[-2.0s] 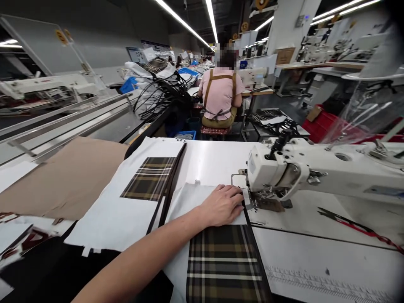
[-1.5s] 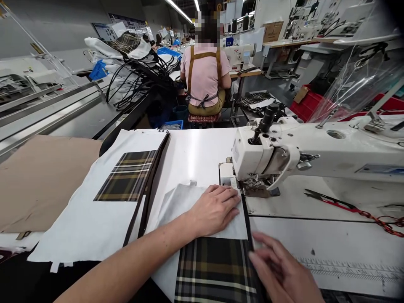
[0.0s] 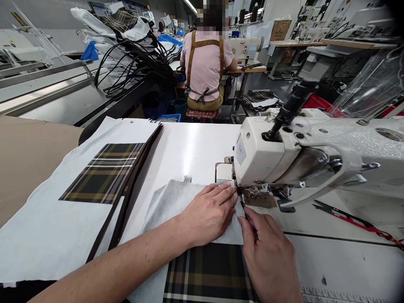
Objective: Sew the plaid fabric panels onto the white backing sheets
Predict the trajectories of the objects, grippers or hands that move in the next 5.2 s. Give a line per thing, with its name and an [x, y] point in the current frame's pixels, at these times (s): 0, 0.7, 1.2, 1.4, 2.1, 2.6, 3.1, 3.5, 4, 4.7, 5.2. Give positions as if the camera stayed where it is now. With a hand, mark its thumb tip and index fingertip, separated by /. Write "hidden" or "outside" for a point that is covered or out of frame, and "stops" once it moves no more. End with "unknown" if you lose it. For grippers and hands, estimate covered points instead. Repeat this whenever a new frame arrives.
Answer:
white backing sheet with plaid panel: [205, 269] [203, 272] [201, 279] [201, 279] [203, 274] [203, 259] [203, 253] [203, 241] [204, 213] [203, 184] [205, 172]
left hand: [235, 210]/[239, 196] [165, 266]/[169, 240] unknown

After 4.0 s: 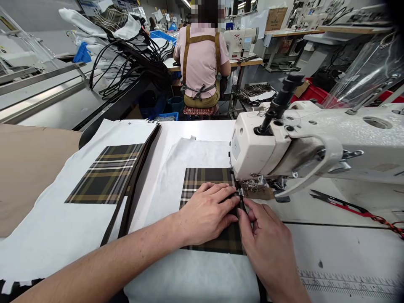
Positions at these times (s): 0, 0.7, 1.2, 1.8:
white backing sheet with plaid panel: [205, 208] [203, 181] [204, 169] [203, 160]

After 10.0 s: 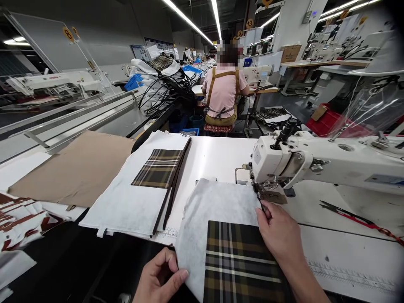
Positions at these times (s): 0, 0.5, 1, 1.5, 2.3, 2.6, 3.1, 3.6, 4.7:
white backing sheet with plaid panel: [235, 261] [233, 249] [231, 235] [232, 231] [232, 227] [230, 224] [231, 208] [230, 192] [228, 173]
left hand: [186, 268]/[169, 279] [187, 232]/[185, 235] [191, 218]/[189, 214] [196, 209]/[193, 204] [245, 214]/[250, 203] [255, 212]/[257, 202] [255, 211]/[258, 203] [255, 210]/[258, 203] [257, 208]/[259, 203]

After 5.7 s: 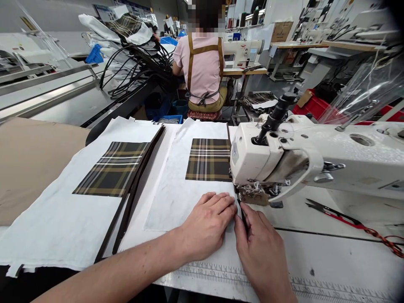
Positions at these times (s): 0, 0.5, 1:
white backing sheet with plaid panel: [205, 163] [205, 160] [205, 154]
left hand: [227, 219]/[239, 209] [226, 220]/[239, 210] [228, 210]/[237, 206]

